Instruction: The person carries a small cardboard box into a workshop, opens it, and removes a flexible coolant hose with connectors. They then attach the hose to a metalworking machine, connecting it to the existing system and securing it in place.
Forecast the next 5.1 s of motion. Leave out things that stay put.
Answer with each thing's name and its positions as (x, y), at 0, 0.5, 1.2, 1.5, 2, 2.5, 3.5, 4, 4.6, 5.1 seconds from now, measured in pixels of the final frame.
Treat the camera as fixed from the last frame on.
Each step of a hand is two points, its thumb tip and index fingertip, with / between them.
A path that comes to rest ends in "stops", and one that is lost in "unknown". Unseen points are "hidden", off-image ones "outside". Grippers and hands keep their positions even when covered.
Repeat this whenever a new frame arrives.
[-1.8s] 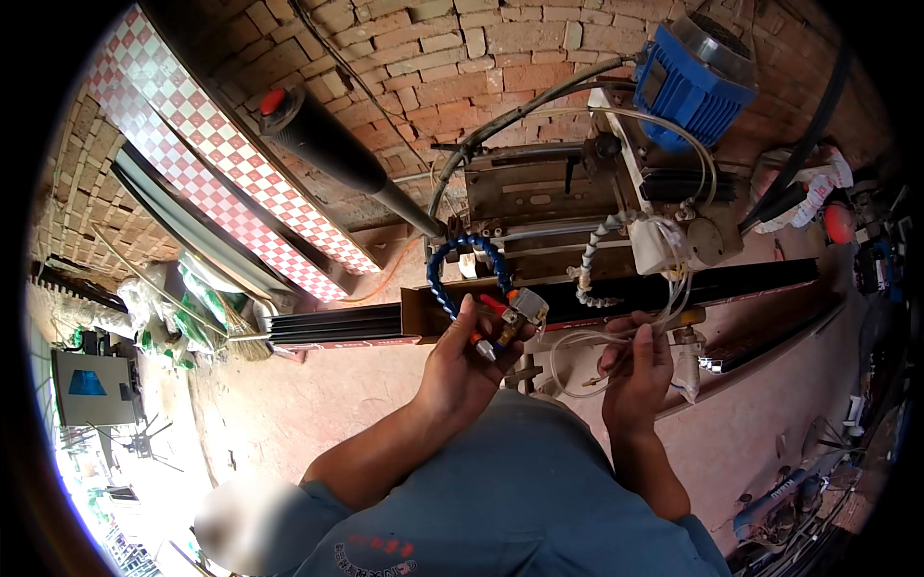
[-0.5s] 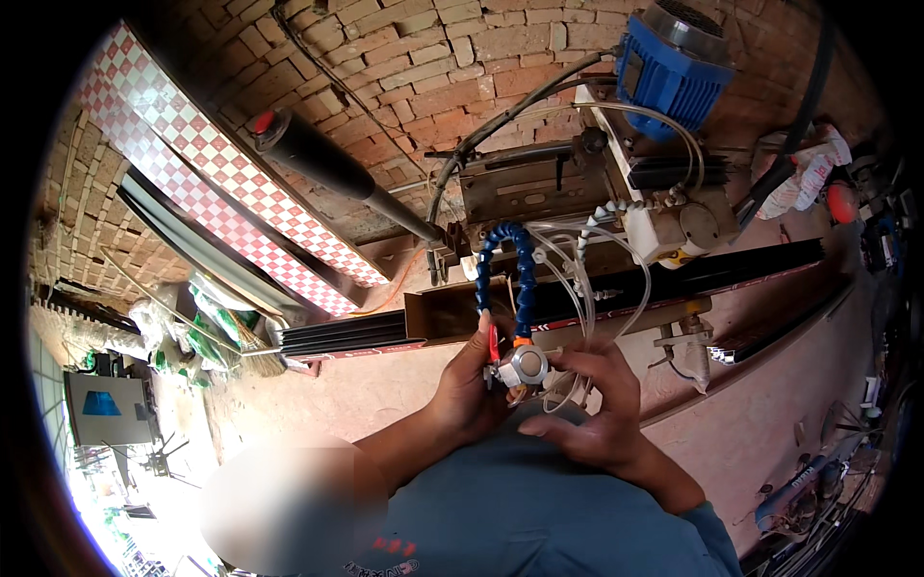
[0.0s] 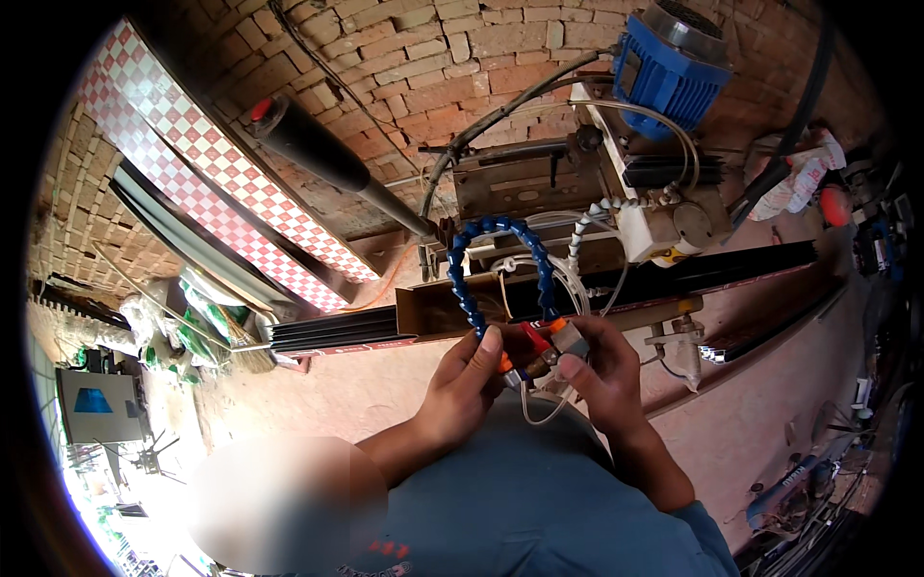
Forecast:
blue flexible coolant hose with valve and clear tubing: (527, 300) (535, 306) (517, 322) (511, 317) (515, 315) (480, 333) (498, 337) (465, 317) (440, 341) (480, 324)
left hand: (491, 330)/(525, 334) (499, 340)/(520, 366) (490, 332)/(526, 365) (502, 309)/(530, 326) (555, 378)/(547, 330) (516, 377)/(530, 347) (489, 326)/(526, 356) (503, 372)/(498, 339) (496, 367)/(480, 341) (511, 383)/(501, 352)
right hand: (558, 364)/(566, 322) (594, 346)/(568, 329) (592, 329)/(550, 365) (582, 327)/(544, 372) (585, 320)/(554, 372) (560, 410)/(563, 400) (642, 340)/(617, 327) (686, 335)/(667, 306) (668, 331)/(656, 303) (570, 379)/(575, 336)

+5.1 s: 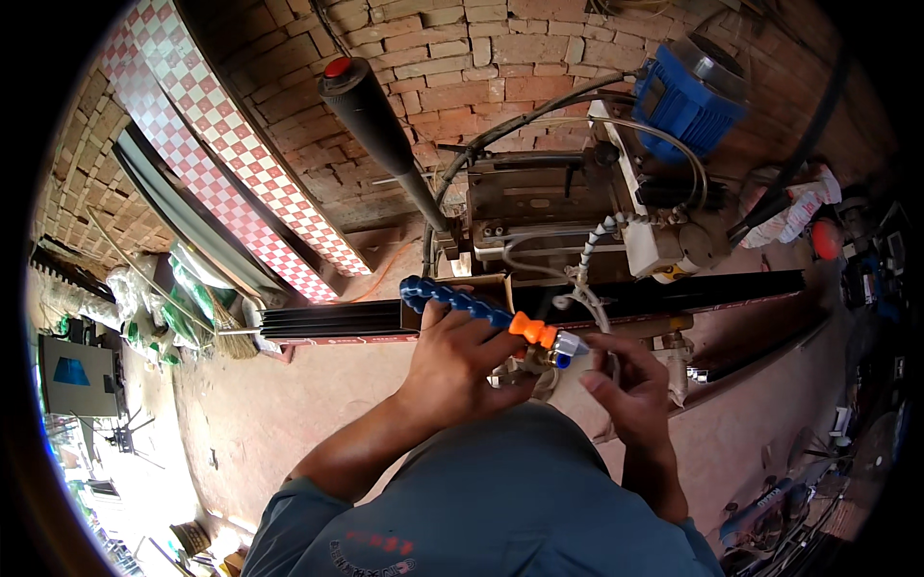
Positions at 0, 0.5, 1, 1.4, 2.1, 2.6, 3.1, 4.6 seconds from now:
blue flexible coolant hose with valve and clear tubing: (498, 320) (496, 379) (506, 374) (538, 356) (567, 323) (554, 301) (555, 298) (625, 223)
left hand: (524, 381)/(518, 349) (541, 369)/(559, 339) (554, 367)/(581, 344) (570, 356)/(589, 332) (554, 444)/(592, 346) (539, 396)/(559, 342) (524, 365)/(548, 339) (629, 275)/(618, 249)
right hand: (581, 379)/(589, 338) (559, 390)/(575, 341) (571, 391)/(597, 354) (587, 380)/(622, 361) (600, 373)/(640, 366) (591, 363)/(626, 358) (570, 376)/(605, 362) (690, 353)/(709, 330)

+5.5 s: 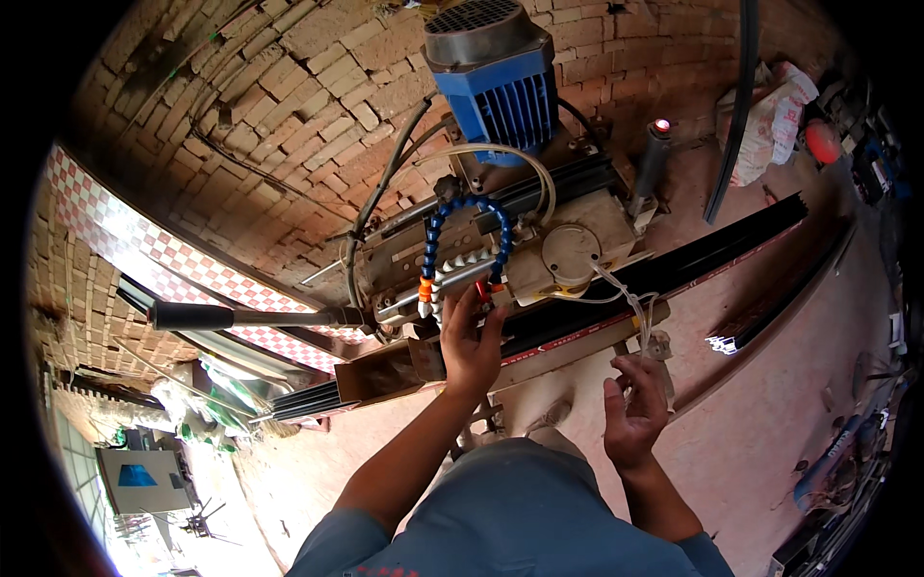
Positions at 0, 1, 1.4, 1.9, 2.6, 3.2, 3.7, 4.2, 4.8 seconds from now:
blue flexible coolant hose with valve and clear tubing: (479, 251) (552, 233) (546, 235) (546, 227) (598, 340) (589, 356) (527, 314) (500, 215) (587, 177)
left hand: (498, 309)/(484, 279) (515, 292)/(524, 270) (510, 295)/(513, 279) (526, 300)/(516, 275) (512, 421)/(541, 372) (505, 438)/(534, 386) (487, 402)/(487, 363) (536, 307)/(507, 283) (628, 212)/(603, 216)
right hand: (608, 385)/(618, 360) (617, 388)/(627, 367) (618, 389)/(627, 369) (626, 396)/(636, 378) (548, 444)/(608, 408) (543, 458)/(583, 418) (566, 435)/(577, 402) (575, 420)/(587, 392) (620, 414)/(626, 399)

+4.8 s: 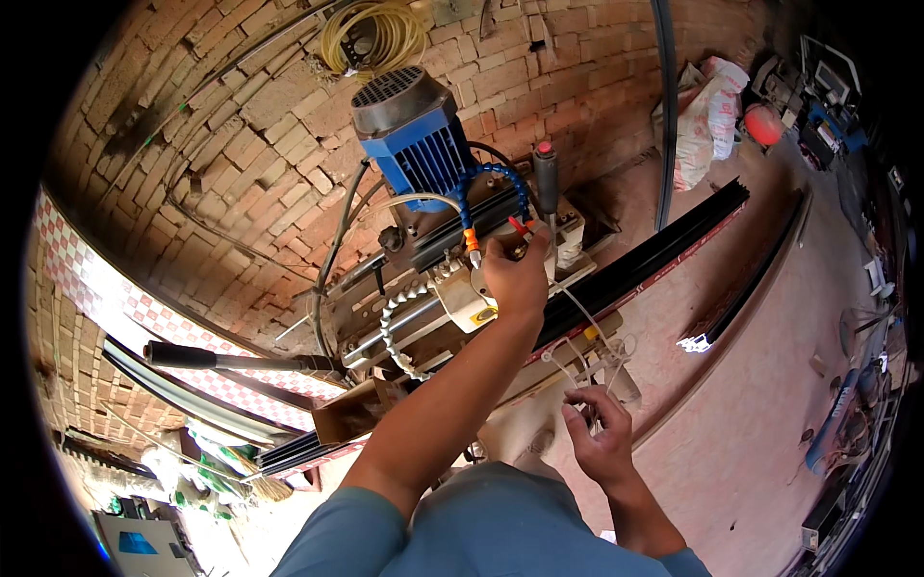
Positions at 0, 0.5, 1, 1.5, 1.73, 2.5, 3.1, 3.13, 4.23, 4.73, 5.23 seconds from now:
blue flexible coolant hose with valve and clear tubing: (498, 206) (500, 203) (486, 213) (487, 214) (487, 207) (492, 209) (487, 203) (493, 201) (328, 402) (338, 435) (424, 391)
left hand: (542, 230)/(523, 239) (543, 225)/(527, 236) (539, 234)/(518, 245) (553, 228)/(529, 232) (562, 225)/(542, 230) (558, 225)/(530, 236) (557, 223)/(532, 231) (558, 224)/(532, 231) (336, 403)/(357, 385) (353, 431)/(369, 409) (459, 418)/(468, 390)
right hand: (567, 411)/(570, 396) (576, 410)/(577, 394) (569, 401)/(572, 386) (556, 404)/(557, 394) (562, 410)/(565, 399) (487, 324)/(531, 271) (471, 329)/(500, 304) (471, 330)/(499, 306) (639, 300)/(635, 289) (653, 257)/(638, 233) (498, 432)/(477, 397)

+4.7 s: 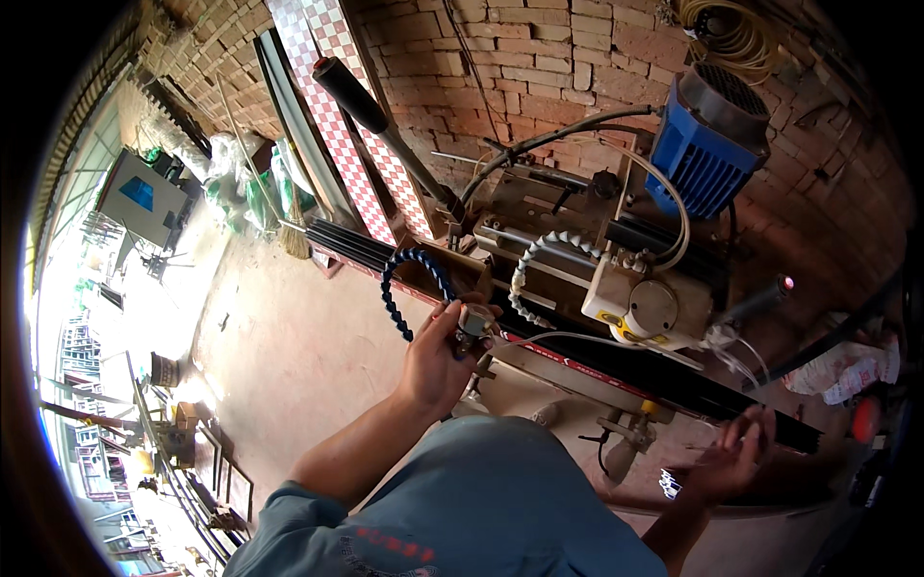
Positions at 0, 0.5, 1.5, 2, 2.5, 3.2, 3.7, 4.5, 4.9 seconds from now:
blue flexible coolant hose with valve and clear tubing: (430, 293) (537, 334) (576, 380) (564, 420) (467, 432) (284, 392) (224, 370) (176, 417) (174, 460)
small open cardboard box: (445, 274) (445, 274) (445, 274) (401, 275) (332, 389) (248, 448) (229, 464) (221, 527) (216, 563)
left hand: (447, 302)/(478, 298) (553, 393)/(567, 370) (410, 279)/(418, 290) (388, 293)/(393, 293) (326, 408)/(330, 407) (263, 468)/(265, 467) (246, 482)/(248, 482) (240, 537)/(243, 537) (233, 570)/(234, 569)
right hand: (756, 430)/(766, 403) (548, 419)/(570, 383) (520, 434)/(555, 428) (510, 467)/(540, 462) (458, 482)/(480, 466) (296, 435)/(299, 415) (237, 399)/(236, 385) (187, 422)/(184, 415) (182, 464)/(180, 457)

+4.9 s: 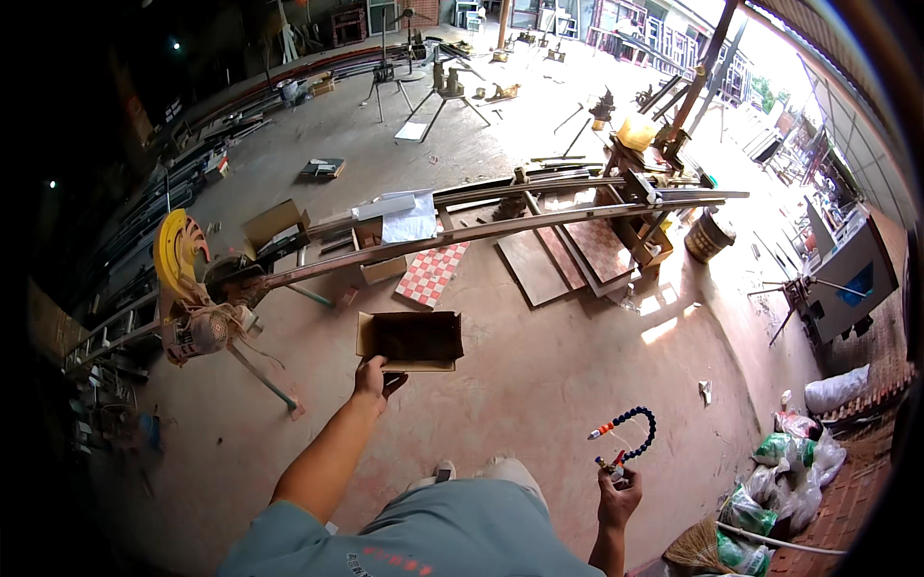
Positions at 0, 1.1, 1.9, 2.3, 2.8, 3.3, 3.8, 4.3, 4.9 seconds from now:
blue flexible coolant hose with valve and clear tubing: (627, 439) (556, 260) (640, 330) (668, 324) (705, 287) (713, 290) (716, 352) (666, 482) outside
small open cardboard box: (410, 342) (400, 248) (547, 193) (622, 161) (642, 178) hidden hidden hidden hidden
left hand: (386, 358)/(390, 355) (381, 249)/(382, 248) (526, 190)/(526, 190) (604, 159)/(604, 159) (633, 167)/(629, 170) (669, 201)/(668, 199) (701, 321)/(704, 356) (664, 460)/(645, 477) outside
right hand: (604, 470)/(616, 470) (546, 286)/(557, 285) (617, 340)/(625, 347) (648, 327)/(656, 334) (687, 278)/(694, 286) (696, 271)/(700, 285) (696, 321)/(696, 342) (576, 454)/(587, 462) (401, 558)/(391, 561)

